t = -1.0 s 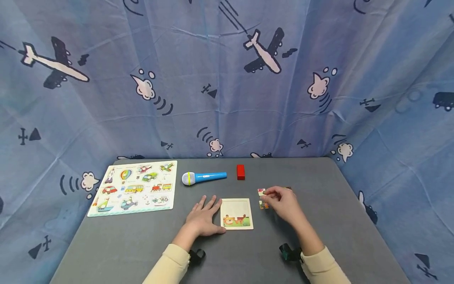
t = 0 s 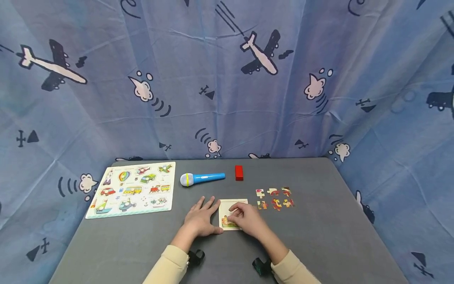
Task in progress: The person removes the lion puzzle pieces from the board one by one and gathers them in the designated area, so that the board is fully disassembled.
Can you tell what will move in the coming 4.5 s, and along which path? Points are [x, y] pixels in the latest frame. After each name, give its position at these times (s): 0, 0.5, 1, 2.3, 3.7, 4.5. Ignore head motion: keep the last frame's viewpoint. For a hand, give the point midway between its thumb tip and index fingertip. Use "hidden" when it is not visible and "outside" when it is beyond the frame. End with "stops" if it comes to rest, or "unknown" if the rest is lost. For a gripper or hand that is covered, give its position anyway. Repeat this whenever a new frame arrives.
orange and yellow corner puzzle piece: [226, 222] [225, 221] [227, 220] [262, 214] hidden [265, 218]
right hand: [236, 214] [232, 220] [233, 221] [270, 211] [257, 206] [239, 222]

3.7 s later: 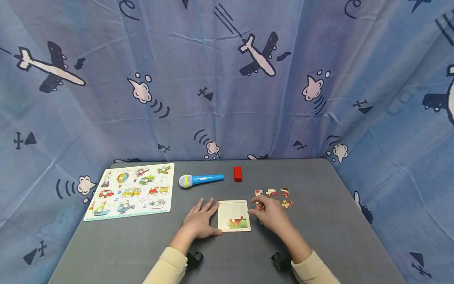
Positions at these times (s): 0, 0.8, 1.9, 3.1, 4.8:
orange and green edge puzzle piece: [234, 223] [233, 222] [236, 216] [278, 218] [279, 219]
right hand: [256, 207] [238, 223] [243, 217] [287, 214] [253, 212]

